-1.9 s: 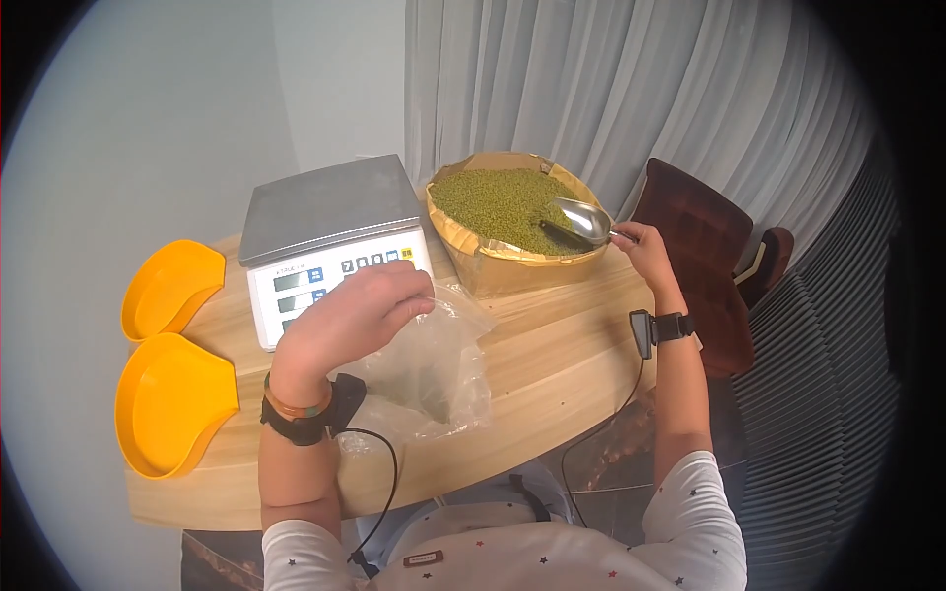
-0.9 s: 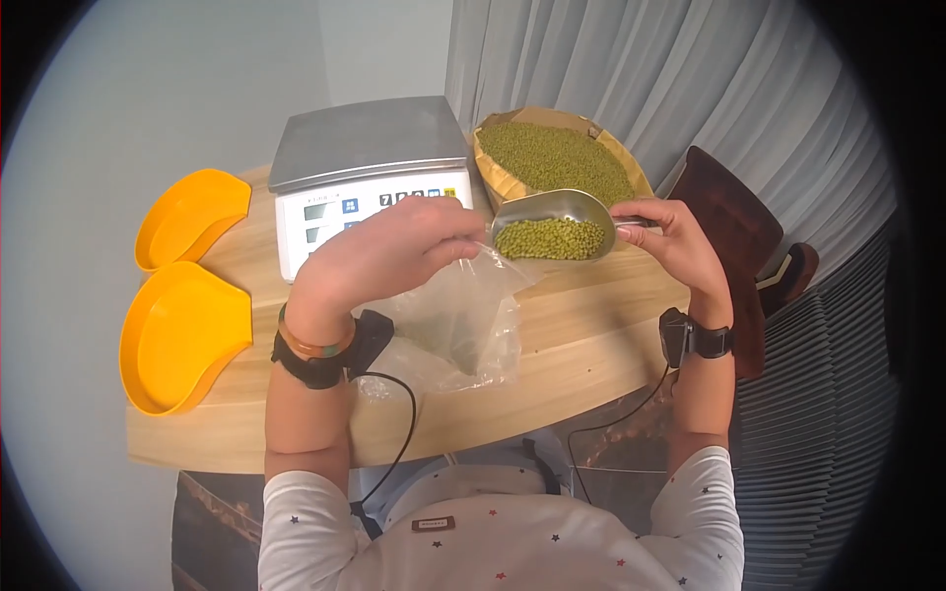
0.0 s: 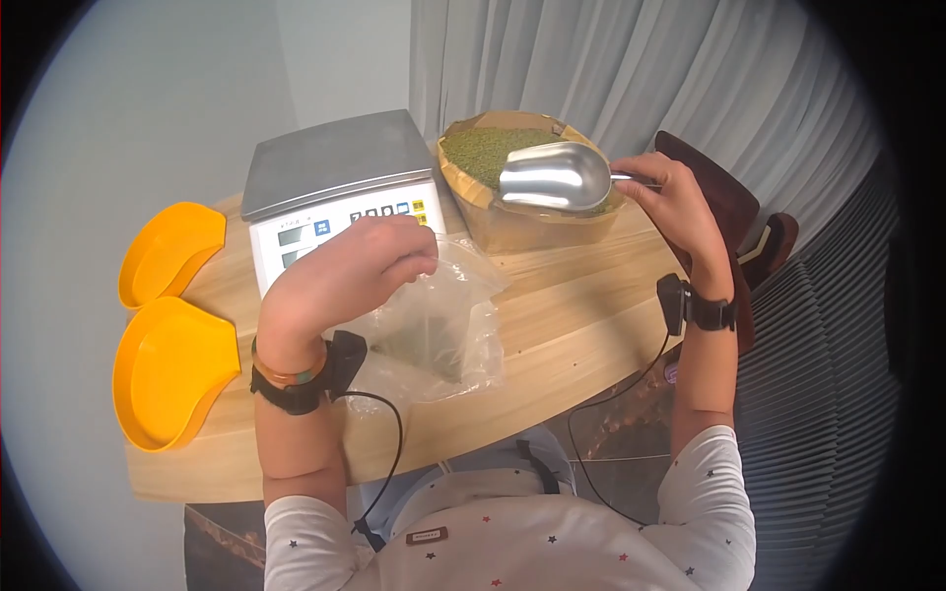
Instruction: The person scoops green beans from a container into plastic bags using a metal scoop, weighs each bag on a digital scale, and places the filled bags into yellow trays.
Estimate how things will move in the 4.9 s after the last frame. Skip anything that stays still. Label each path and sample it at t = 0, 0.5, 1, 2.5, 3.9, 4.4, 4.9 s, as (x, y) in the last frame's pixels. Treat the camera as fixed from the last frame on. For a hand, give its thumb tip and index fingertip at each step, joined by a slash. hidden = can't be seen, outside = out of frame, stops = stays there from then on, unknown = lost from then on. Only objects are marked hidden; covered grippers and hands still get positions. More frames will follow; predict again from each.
metal scoop: (559, 177) (582, 189) (592, 180) (524, 222) (591, 177) (546, 206) (489, 253)
left hand: (428, 264)/(422, 266) (430, 261)/(422, 259) (440, 270)/(435, 265) (427, 288)/(421, 279) stops
right hand: (618, 186)/(613, 168) (612, 196)/(610, 188) (620, 201)/(617, 196) (597, 216)/(589, 197) (623, 198)/(619, 192) (601, 212)/(592, 198) (560, 241)/(549, 219)

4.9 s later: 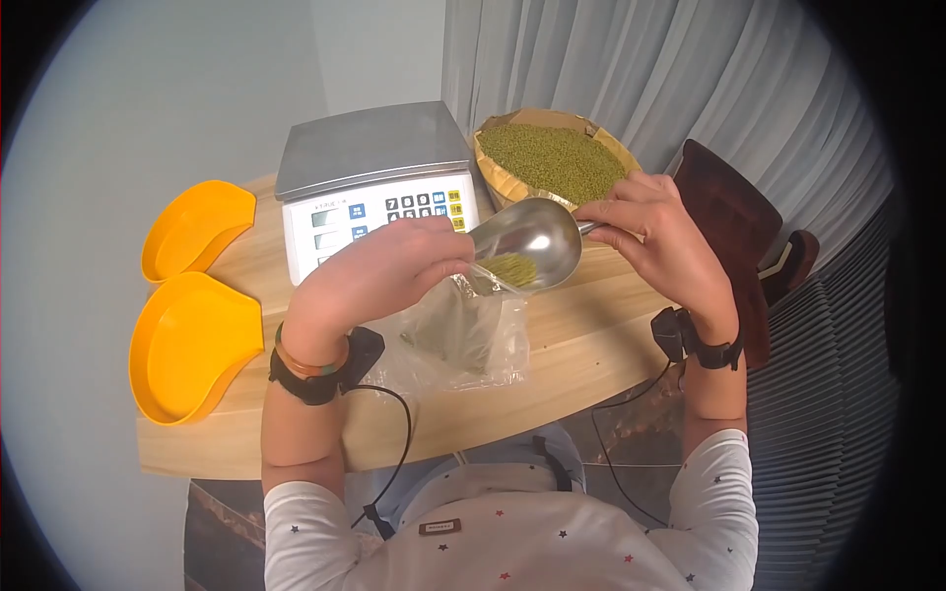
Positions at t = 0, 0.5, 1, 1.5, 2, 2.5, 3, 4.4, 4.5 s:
metal scoop: (528, 245) (624, 166) (605, 194) (613, 178) (591, 186) (525, 245) (559, 214) (611, 192) (614, 191)
clear plastic bag: (469, 322) (474, 311) (482, 310) (485, 306) (475, 311) (468, 338) (497, 319) (383, 114) (379, 117)
left hand: (464, 269)/(461, 267) (460, 271)/(453, 265) (461, 269)/(453, 263) (460, 267)/(453, 263) (458, 268)/(452, 263) (463, 279)/(458, 270) (467, 275)/(464, 270) (342, 77)/(334, 79) (332, 84)/(324, 73)
right hand: (596, 239)/(587, 217) (673, 183)/(672, 167) (634, 201)/(633, 193) (646, 200)/(643, 194) (639, 203)/(632, 192) (590, 239)/(581, 216) (641, 217)/(634, 196) (642, 167)/(637, 147) (635, 154)/(628, 134)

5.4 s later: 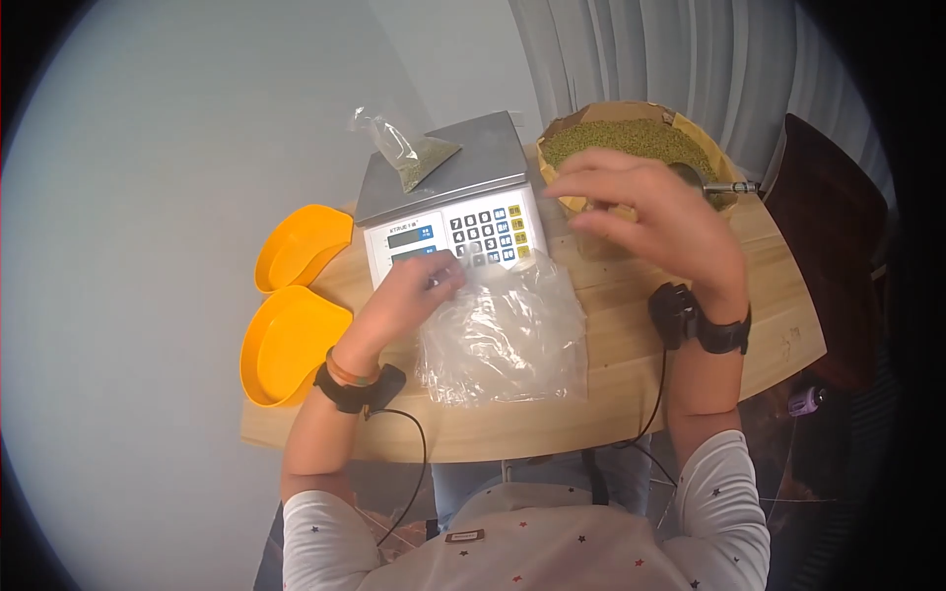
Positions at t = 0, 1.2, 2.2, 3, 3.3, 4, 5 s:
clear plastic bag: (409, 154) (413, 153) (268, 229) (273, 245) stops
clear plastic bag: (503, 325) (593, 253) (538, 246) (529, 232) (515, 208) (549, 267) (542, 296)
left hand: (463, 284)/(453, 283) (409, 130)/(402, 154) (259, 216)/(271, 220) (253, 225)/(224, 227) (338, 143)/(329, 115) (503, 215)/(501, 216) (511, 256)/(522, 249)
right hand: (577, 218)/(559, 189) (641, 204)/(643, 202) (583, 218)/(586, 207) (579, 209)/(580, 198) (581, 203)/(572, 188) (645, 182)/(636, 160) (721, 207)/(725, 202)

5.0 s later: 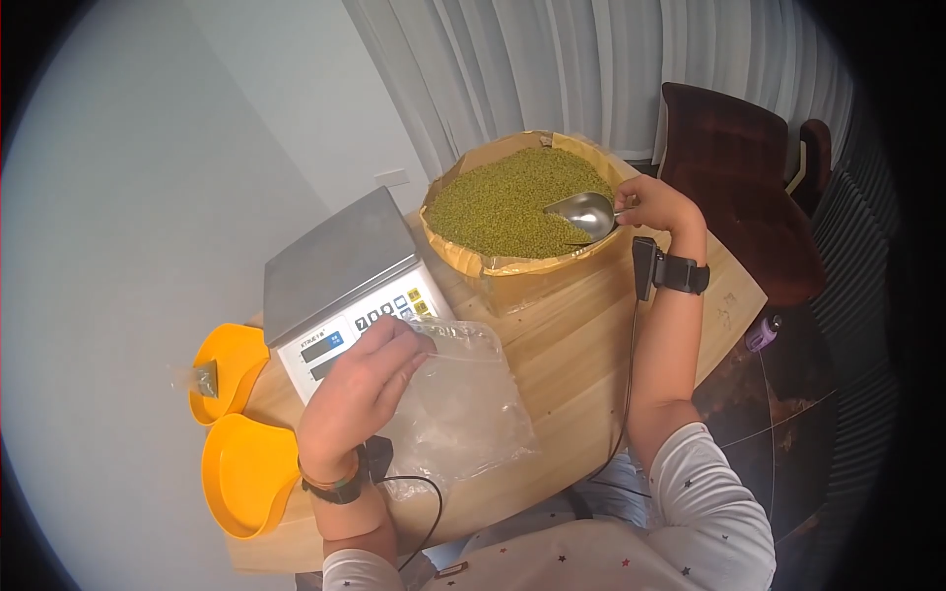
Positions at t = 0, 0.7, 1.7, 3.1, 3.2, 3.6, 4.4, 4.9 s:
metal scoop: (585, 217) (588, 185) (520, 211) (556, 200) (554, 202) (566, 176) (499, 268) (481, 309)
clear plastic bag: (458, 392) (446, 390) (438, 387) (441, 393) (441, 392) (440, 388) (440, 397) (443, 406)
left hand: (417, 362)/(425, 353) (401, 366)/(412, 357) (403, 359)/(415, 351) (404, 359)/(411, 350) (404, 359)/(410, 351) (408, 352)/(405, 347) (412, 358)/(409, 350) (415, 363)/(414, 354)
right hand: (619, 218)/(622, 211) (624, 184)/(624, 175) (562, 202)/(557, 191) (585, 195)/(583, 185) (583, 197)/(582, 188) (603, 184)/(603, 182) (532, 241)/(522, 226) (521, 289)/(504, 271)

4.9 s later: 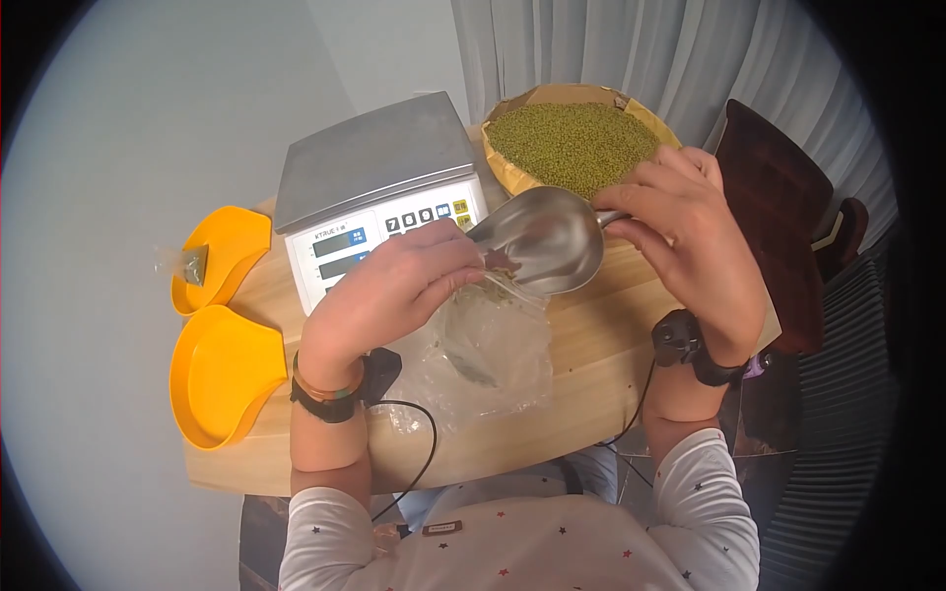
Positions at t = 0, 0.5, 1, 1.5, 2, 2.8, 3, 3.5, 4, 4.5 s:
metal scoop: (541, 241) (643, 152) (621, 164) (625, 146) (585, 170) (595, 184) (647, 141) (611, 163) (619, 139) (578, 162)
right hand: (623, 227)/(613, 202) (687, 157)/(686, 146) (658, 171)/(657, 165) (667, 165)/(665, 158) (644, 169)/(635, 159) (669, 185)/(666, 166) (697, 156)/(696, 144) (645, 167)/(646, 159) (661, 158)/(660, 156) (640, 164)/(632, 156)

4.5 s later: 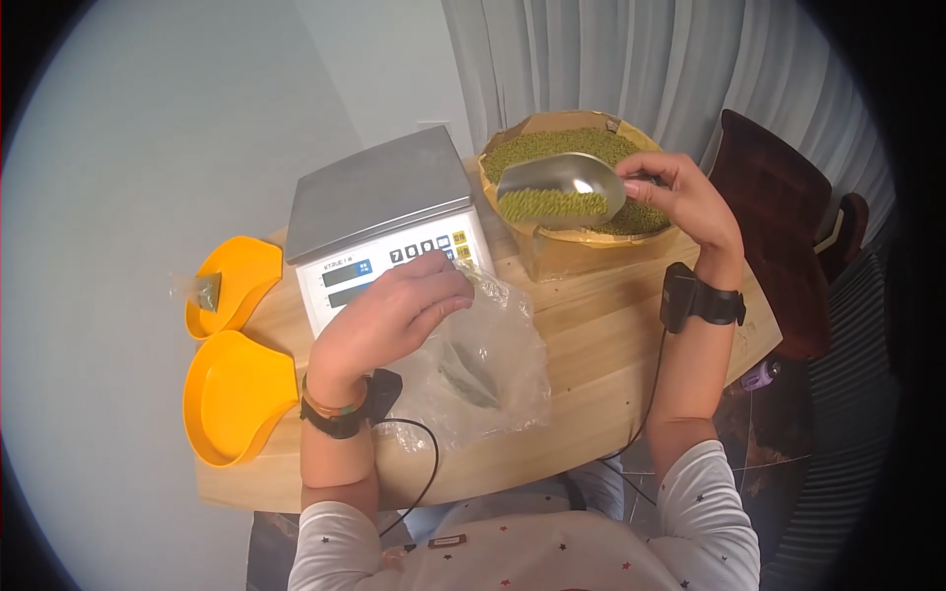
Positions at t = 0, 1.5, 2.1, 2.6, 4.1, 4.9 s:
metal scoop: (565, 191) (599, 186) (612, 168) (589, 181) (595, 184) (609, 167)
right hand: (623, 188)/(616, 180) (631, 188)/(631, 182) (653, 183)/(650, 180) (642, 183)/(634, 178) (629, 183)/(627, 176) (651, 182)/(647, 177)

